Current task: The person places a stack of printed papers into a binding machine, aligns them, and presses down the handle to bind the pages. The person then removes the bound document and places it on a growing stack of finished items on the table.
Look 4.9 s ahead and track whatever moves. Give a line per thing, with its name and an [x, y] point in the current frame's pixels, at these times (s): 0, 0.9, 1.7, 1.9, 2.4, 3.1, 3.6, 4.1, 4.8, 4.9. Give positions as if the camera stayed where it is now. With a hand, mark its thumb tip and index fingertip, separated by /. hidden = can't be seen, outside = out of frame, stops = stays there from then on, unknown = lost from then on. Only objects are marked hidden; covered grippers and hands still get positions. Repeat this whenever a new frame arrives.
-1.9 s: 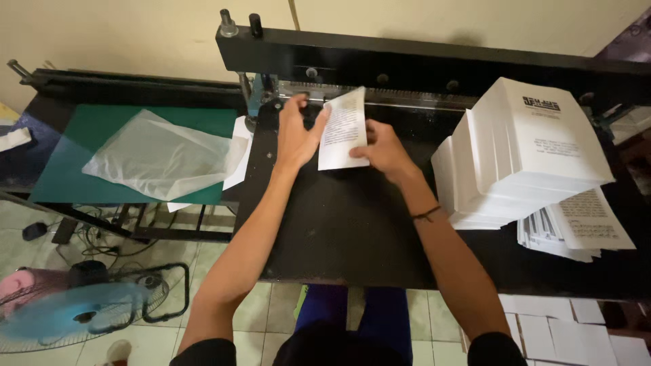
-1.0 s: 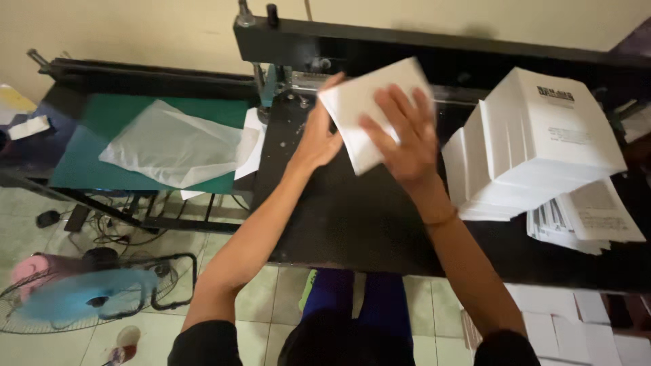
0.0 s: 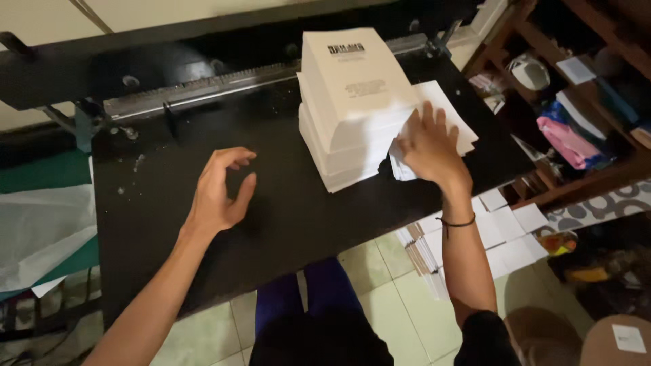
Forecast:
bundle of printed pages: [437, 127] [415, 144] stops
bundle of pages with title cover: [356, 71] [350, 67] [347, 66] [353, 69] [209, 113] [218, 118] [213, 115] [202, 115] stops
left hand: [251, 174]/[250, 155] [249, 165]/[251, 150] [248, 167]/[250, 152] [247, 170]/[249, 152] [189, 127]/[164, 103] [207, 135]/[185, 110] [207, 142]/[182, 131] [207, 150]/[202, 140] [194, 148]/[195, 145] [191, 146]/[193, 144]
right hand: [397, 136]/[415, 110] [364, 103]/[352, 90] [348, 99]/[335, 81] [367, 88]/[345, 68] [197, 191]/[189, 173] [219, 133]/[221, 114] [226, 138]/[233, 110] [220, 124]/[230, 110] stops

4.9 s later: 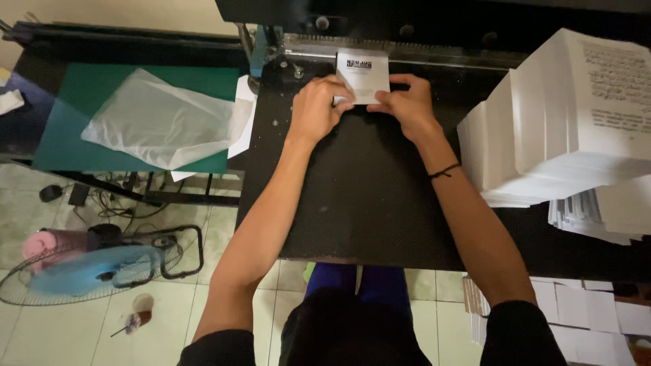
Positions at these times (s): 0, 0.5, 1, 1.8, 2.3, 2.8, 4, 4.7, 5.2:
bundle of pages with title cover: [363, 76] [363, 78] [363, 77] [363, 77] [364, 85] [356, 94] [640, 261] [641, 200] [641, 200]
left hand: [349, 106]/[353, 105] [349, 108]/[355, 105] [350, 107]/[353, 103] [349, 109]/[353, 105] [359, 95]/[352, 87] [349, 82]/[344, 63] [410, 154]/[421, 140] [418, 145]/[419, 131] [412, 140]/[412, 130]
right hand: [377, 93]/[390, 78] [378, 93]/[388, 76] [377, 93]/[387, 76] [377, 93]/[388, 77] [374, 104]/[388, 86] [365, 122]/[361, 96] [637, 278]/outside outside [617, 154]/[616, 139]

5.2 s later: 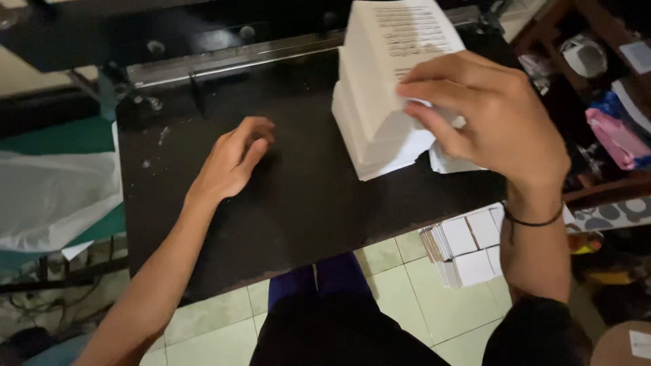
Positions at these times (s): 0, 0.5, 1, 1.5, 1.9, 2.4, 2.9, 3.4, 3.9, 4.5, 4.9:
bundle of printed pages: [415, 46] [421, 45] [248, 106] [246, 101] [232, 91] [236, 106] [232, 85] [229, 86] [222, 95] stops
left hand: [264, 141]/[273, 128] [262, 140]/[273, 129] [187, 136]/[232, 101] [235, 116]/[211, 95] [226, 112]/[202, 90] [214, 112]/[181, 107] [222, 118]/[220, 115] [221, 119]/[221, 116] [204, 100]/[180, 88] [209, 114]/[186, 87] [219, 116]/[190, 86]
right hand: [407, 105]/[402, 92] [422, 85]/[404, 52] [277, 173]/[252, 155] [250, 115]/[258, 77] [244, 117]/[246, 92] [244, 114]/[257, 94] [238, 90]/[252, 75] [240, 101]/[251, 77] [243, 128]/[225, 97] [228, 121]/[223, 104] [237, 121]/[230, 92]

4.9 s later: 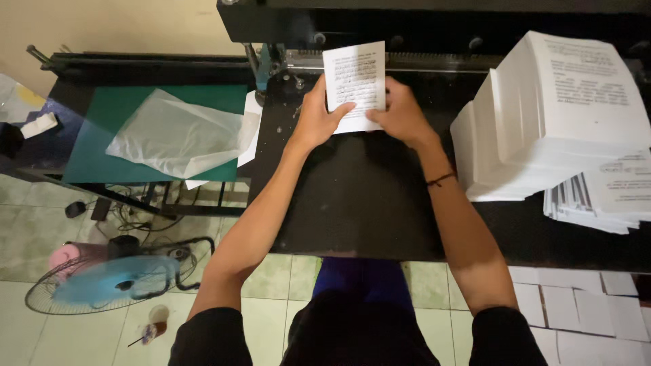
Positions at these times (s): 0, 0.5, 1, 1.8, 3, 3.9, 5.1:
bundle of printed pages: [356, 86] [369, 99] [359, 91] [358, 83] [358, 85] [346, 81] [351, 77]
left hand: [353, 106]/[341, 74] [353, 113]/[341, 94] [355, 120]/[352, 109] [350, 109]/[354, 105] [341, 112]/[346, 111] [335, 76]/[327, 58] [324, 79]/[331, 57]
right hand: [366, 114]/[368, 88] [378, 116]/[399, 91] [367, 104]/[385, 83] [366, 100]/[380, 79] [368, 106]/[380, 76] [363, 112]/[349, 83] [361, 97]/[359, 69]

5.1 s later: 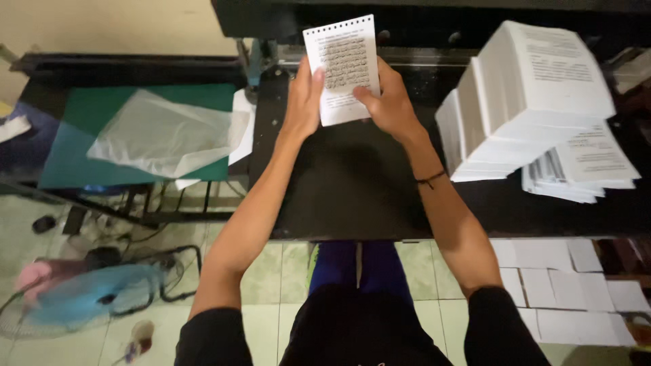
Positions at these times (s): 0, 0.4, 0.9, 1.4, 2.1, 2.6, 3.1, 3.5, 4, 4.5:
bundle of printed pages: [343, 69] [616, 29] [562, 65] [560, 71] [588, 138] [592, 134] stops
bundle of printed pages: [557, 67] [557, 67] [557, 67] [557, 67] [557, 67] [557, 67] [547, 56] [548, 53] [556, 61] outside
left hand: [319, 70]/[323, 51] [351, 92]/[354, 81] [355, 94]/[353, 87] [355, 94]/[353, 86] [355, 97]/[352, 91] [351, 96]/[350, 91] [352, 95]/[350, 93] [352, 94]/[351, 92] [353, 94]/[351, 92] [360, 94]/[360, 89]
right hand: [354, 87]/[351, 61] [598, 63]/[620, 15] [589, 19]/[582, 28] [572, 59]/[602, 77] [600, 127]/[608, 132] [550, 97]/[544, 82] [539, 99]/[534, 83] [544, 99]/[522, 90] [587, 80]/[579, 64] outside

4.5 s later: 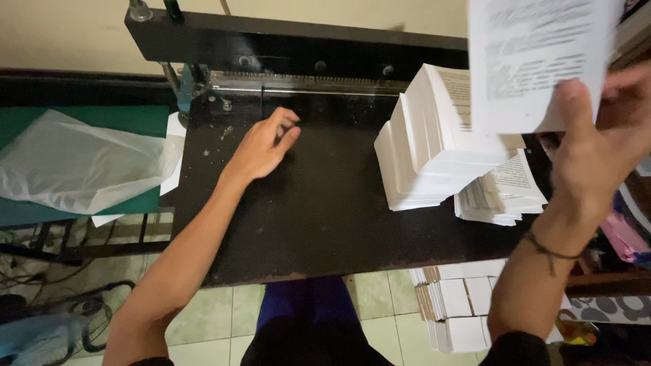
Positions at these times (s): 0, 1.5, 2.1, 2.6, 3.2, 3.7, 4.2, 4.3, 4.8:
bundle of printed pages: [539, 56] [291, 107] [290, 106] [289, 107] [287, 110] [303, 109] [396, 168] [412, 172] [444, 187]
left hand: [296, 129]/[297, 122] [279, 137]/[280, 129] [279, 130]/[280, 128] [278, 131]/[280, 127] [267, 110]/[248, 86] [262, 121]/[276, 98] [301, 141]/[310, 133] stops
right hand: [559, 81]/[586, 94] [302, 115]/[314, 106] [300, 113]/[313, 104] [300, 113]/[313, 104] [294, 130]/[290, 103] [314, 131]/[317, 106] [412, 193]/[427, 170] [429, 199]/[445, 174] [477, 211]/[494, 186]

